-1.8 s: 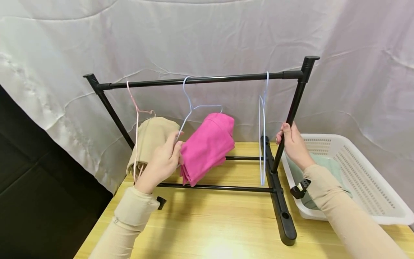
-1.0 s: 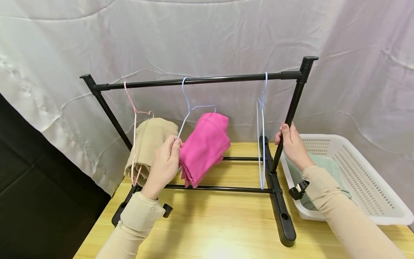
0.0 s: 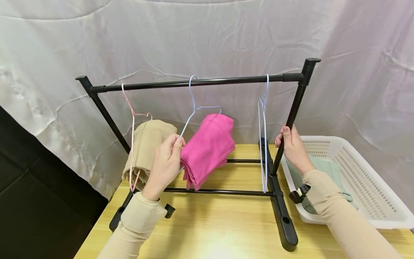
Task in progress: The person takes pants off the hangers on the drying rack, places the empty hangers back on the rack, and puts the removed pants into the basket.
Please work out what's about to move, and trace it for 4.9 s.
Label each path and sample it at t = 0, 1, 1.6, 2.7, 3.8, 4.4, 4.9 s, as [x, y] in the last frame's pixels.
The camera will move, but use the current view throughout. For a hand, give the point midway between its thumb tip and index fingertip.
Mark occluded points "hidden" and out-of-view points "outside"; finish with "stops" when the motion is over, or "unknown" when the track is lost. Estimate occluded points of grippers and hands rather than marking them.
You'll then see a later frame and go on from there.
pink pants: [208, 150] [210, 143] [211, 141] [207, 148] [208, 162] [209, 165] [210, 166]
light blue wire hanger: [195, 115] [195, 109] [195, 107] [189, 114] [187, 131] [183, 135] [186, 138]
left hand: [184, 142] [183, 138] [181, 141] [176, 152] [173, 177] [172, 178] [175, 178]
right hand: [283, 130] [282, 130] [277, 146] [238, 190] [216, 168] [218, 168] [218, 166]

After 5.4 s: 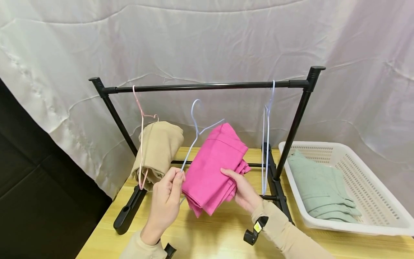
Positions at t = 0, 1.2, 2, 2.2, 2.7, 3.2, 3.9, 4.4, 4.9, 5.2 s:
pink pants: [215, 168] [213, 166] [212, 171] [212, 171] [210, 173] [208, 176] [209, 174] [211, 171] stops
light blue wire hanger: [198, 137] [194, 138] [194, 146] [194, 148] [192, 151] [191, 154] [193, 156] [189, 164] [186, 166] [183, 171]
left hand: [185, 177] [182, 176] [182, 177] [181, 177] [180, 180] [179, 184] stops
right hand: [223, 169] [218, 161] [216, 159] [216, 160] [213, 160] [211, 162] [215, 162] stops

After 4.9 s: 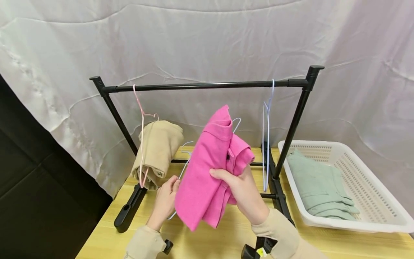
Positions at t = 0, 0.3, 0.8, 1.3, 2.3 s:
pink pants: [212, 169] [213, 167] [222, 162] [237, 155] [267, 152]
light blue wire hanger: [186, 165] [183, 170] [185, 166] [186, 163] [192, 156]
right hand: [214, 162] [215, 161] [226, 154] [242, 144] [275, 139]

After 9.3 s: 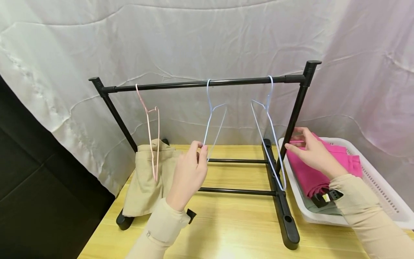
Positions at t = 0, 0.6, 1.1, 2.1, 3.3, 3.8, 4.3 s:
beige pants: [149, 179] [149, 179] [149, 179] [149, 179] [160, 178] [171, 182] [188, 193]
left hand: [207, 148] [176, 151] [125, 153] [148, 169] [148, 172] [161, 172] [176, 176]
right hand: [290, 136] [290, 137] [289, 138] [289, 142] [280, 164] [270, 173] [257, 184]

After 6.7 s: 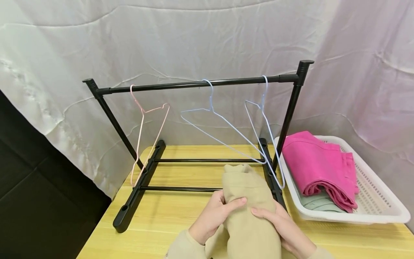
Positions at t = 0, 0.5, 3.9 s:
beige pants: [249, 214] [260, 217] hidden
left hand: [248, 198] [236, 193] [221, 184]
right hand: [253, 205] [266, 210] unknown

